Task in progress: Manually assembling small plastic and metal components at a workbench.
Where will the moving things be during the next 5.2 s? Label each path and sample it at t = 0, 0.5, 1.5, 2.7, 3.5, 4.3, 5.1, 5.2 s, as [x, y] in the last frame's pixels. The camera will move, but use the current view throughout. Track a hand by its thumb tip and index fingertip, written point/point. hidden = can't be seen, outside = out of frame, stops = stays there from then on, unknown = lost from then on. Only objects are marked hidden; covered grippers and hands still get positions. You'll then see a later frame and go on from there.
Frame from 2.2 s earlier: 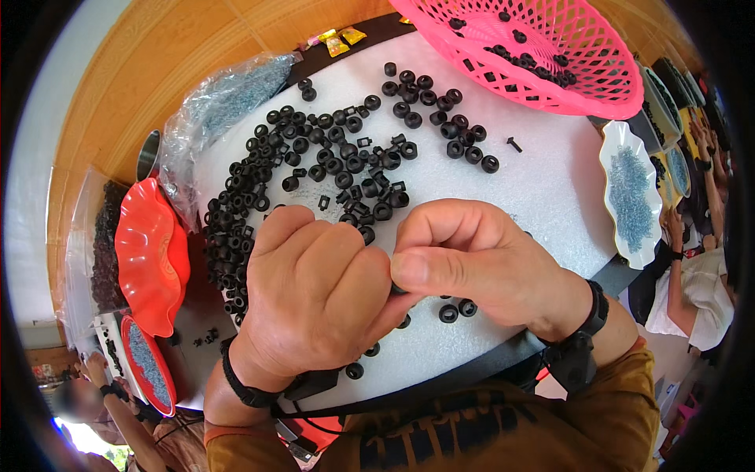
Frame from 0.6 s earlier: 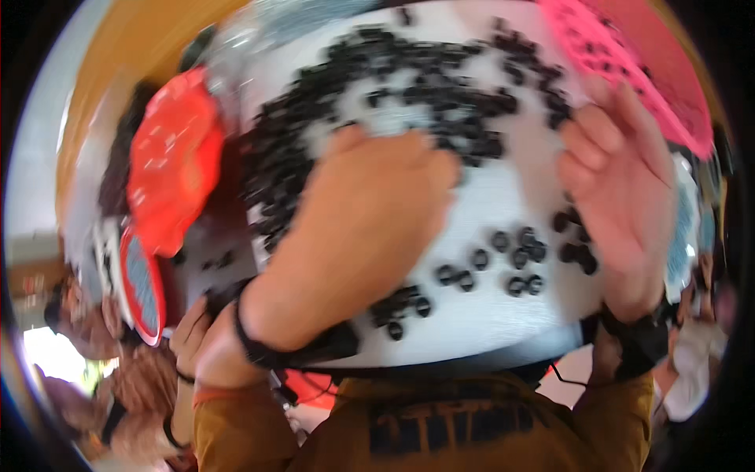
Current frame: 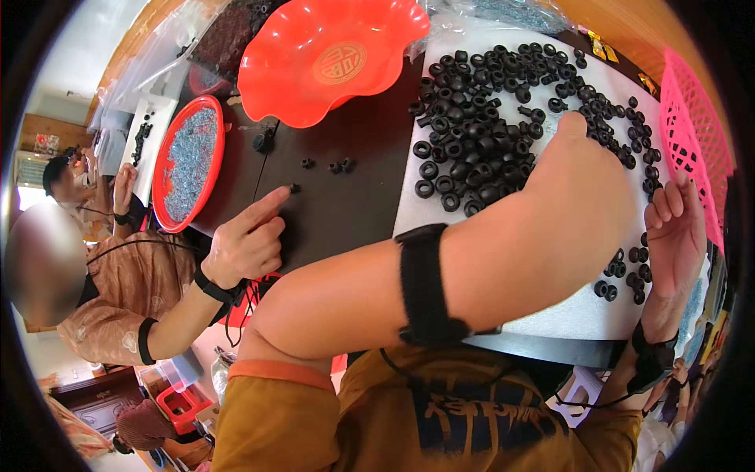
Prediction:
small black plastic plunger: [348, 164] [348, 164] [348, 164] [348, 164] [348, 164] [365, 176] [374, 215] [372, 210]
left hand: [577, 231]/[584, 212] [460, 290]/[457, 281] [322, 194]/[319, 176] [315, 186]/[310, 170] [315, 194]/[307, 181] [358, 197]/[357, 168] [367, 228]/[366, 212] [368, 223]/[363, 206]
right hand: [689, 187]/[677, 173] [684, 185]/[673, 172] [682, 193]/[673, 187] [687, 215]/[666, 193] [680, 205]/[671, 194] [675, 194]/[661, 196] [670, 195]/[652, 189] [669, 196]/[651, 190]

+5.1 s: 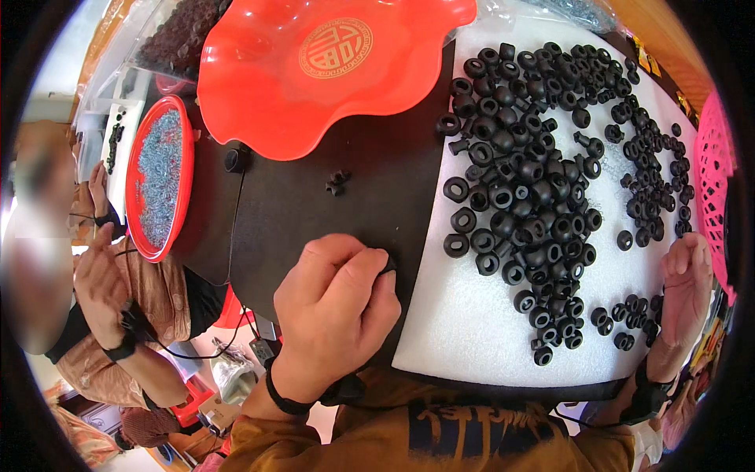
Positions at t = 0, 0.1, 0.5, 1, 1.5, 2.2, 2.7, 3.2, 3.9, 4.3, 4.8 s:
small black plastic plunger: [388, 264] [385, 257] [363, 250] [423, 427] [654, 249] [607, 256] stops
round black cord lock housing: hidden hidden hidden hidden [669, 258] [669, 258] [661, 262] [677, 267] [715, 285] [718, 288] [712, 287]
small metal spring: hidden hidden hidden hidden hidden hidden hidden hidden hidden [617, 187] [678, 258]
left hand: [378, 274]/[378, 260] [379, 268]/[374, 252] [363, 261]/[354, 252] [441, 453]/[447, 432] [653, 263]/[676, 257] [602, 247]/[620, 241] [651, 172]/[652, 171] [613, 192]/[618, 182] [611, 183]/[617, 179] [623, 188]/[631, 184] [671, 258]/[688, 246]
right hand: [700, 249]/[685, 237] [700, 250]/[684, 238] [694, 257]/[678, 245] [691, 269]/[678, 258] [675, 270]/[665, 264] [635, 259]/[642, 245] [634, 266]/[639, 252] [643, 269]/[656, 251] [693, 272]/[679, 252] [696, 276]/[685, 257] [691, 275]/[681, 249]

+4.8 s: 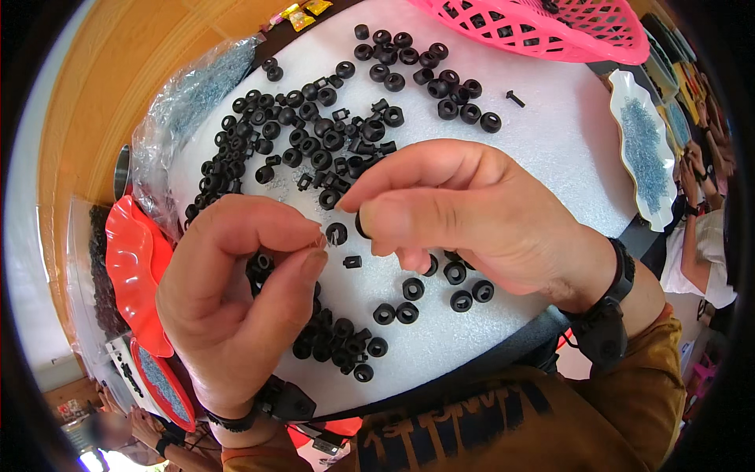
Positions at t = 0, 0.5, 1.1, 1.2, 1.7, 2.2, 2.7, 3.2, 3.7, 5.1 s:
small black plastic plunger: [352, 262] [352, 262] hidden hidden hidden hidden [300, 245] [303, 249] [319, 250] [341, 242]
round black cord lock housing: [362, 224] [364, 225] [371, 233] [374, 229] [370, 229] [376, 211] [363, 243] [358, 259] [362, 260] [371, 255]
small metal spring: [321, 240] [349, 234] [354, 231] [354, 225] [355, 214] [357, 202] [360, 237] [349, 256] [348, 256] hidden
left hand: [300, 260]/[292, 234] [313, 248]/[320, 227] [341, 258]/[335, 217] [341, 255]/[338, 216] [333, 248]/[337, 222] [352, 276]/[357, 253] [304, 263]/[291, 235] [294, 267]/[285, 218] [308, 271]/[302, 223] [320, 249]/[332, 211]
right hand: [381, 215]/[348, 204] [384, 192]/[343, 204] [386, 201]/[344, 208] [388, 196]/[347, 204] [377, 251]/[332, 206] [393, 225]/[347, 187] [395, 269]/[344, 221] [384, 266]/[346, 258] [390, 259]/[341, 262] [385, 250]/[347, 261]

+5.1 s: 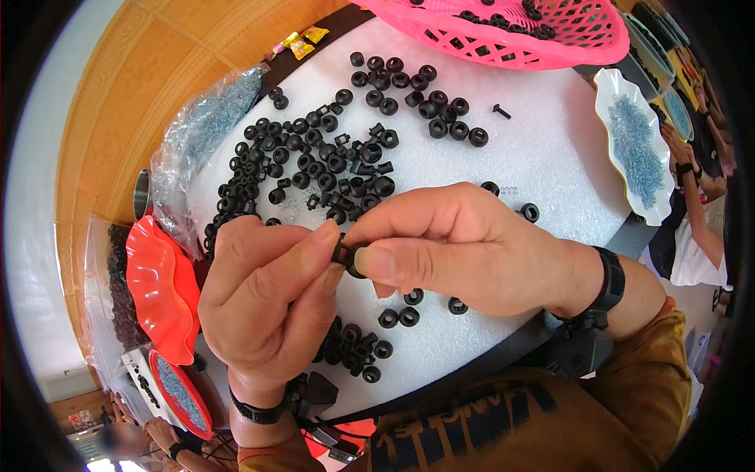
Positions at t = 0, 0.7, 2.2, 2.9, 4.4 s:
round black cord lock housing: [356, 261] [356, 267] [364, 301] [365, 314] [380, 316]
left hand: [326, 261]/[332, 229] [341, 277]/[333, 233] [391, 294]/[355, 259] [405, 336]/[348, 269] [391, 299]/[347, 290]
right hand: [374, 258]/[347, 270] [377, 270]/[339, 268] [372, 279]/[361, 309] [378, 285]/[347, 312] [359, 280]/[397, 307]

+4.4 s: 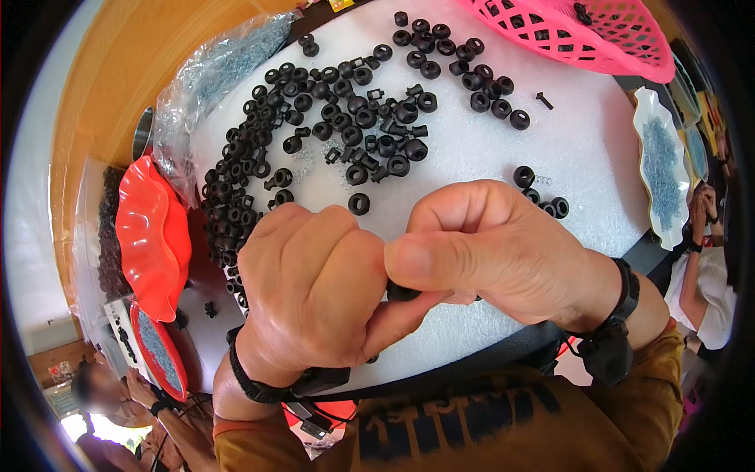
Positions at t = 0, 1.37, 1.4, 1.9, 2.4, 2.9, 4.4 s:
round black cord lock housing: [452, 276] [452, 276] [452, 276] [452, 276] [452, 276] [449, 244] [435, 227]
left hand: [411, 272]/[365, 256] [362, 262]/[360, 261] [359, 267]/[361, 264] [239, 313]/[274, 316] [402, 279]/[397, 269] [416, 261]/[428, 231] [389, 257]/[369, 212]
right hand: [394, 243]/[428, 282] [391, 242]/[384, 295] [390, 247]/[394, 298] unknown

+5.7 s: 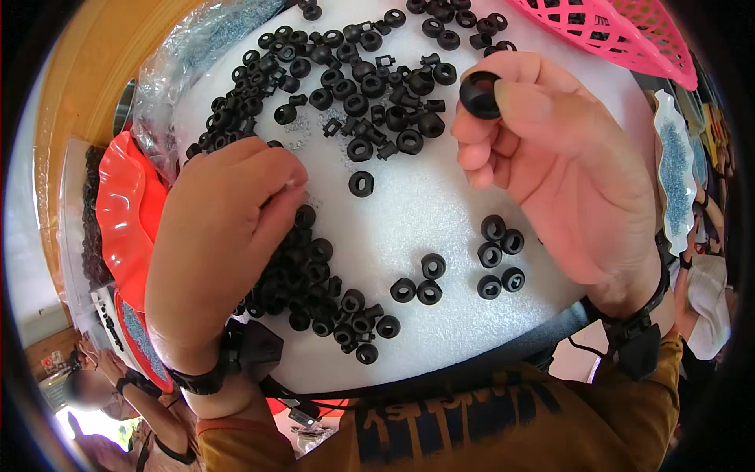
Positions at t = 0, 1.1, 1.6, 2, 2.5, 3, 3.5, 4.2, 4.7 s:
round black cord lock housing: [481, 94] [464, 150] [465, 213] [470, 159] [528, 91] [514, 67] [484, 113] [506, 150] [467, 192]
small metal spring: hidden [346, 192] [403, 172] [460, 154] [526, 72] [511, 49] [470, 114] [466, 159] [434, 198]
small black plastic plunger: hidden hidden hidden hidden hidden hidden hidden [354, 160] [365, 178]
left hand: [291, 193]/[285, 185] [309, 219]/[306, 184] [360, 238]/[391, 197] [254, 176]/[286, 103] [308, 160]/[328, 135] [348, 175]/[372, 143] [377, 186]/[375, 170] [345, 184]/[355, 138] [353, 207]/[341, 140]
right hand: [538, 77]/[472, 77] [489, 168]/[447, 141] [455, 248]/[430, 191] [514, 174]/[463, 132] [587, 58]/[510, 66] [573, 45]/[496, 51] [523, 132]/[466, 93] [525, 187]/[475, 133] [485, 231]/[450, 174]

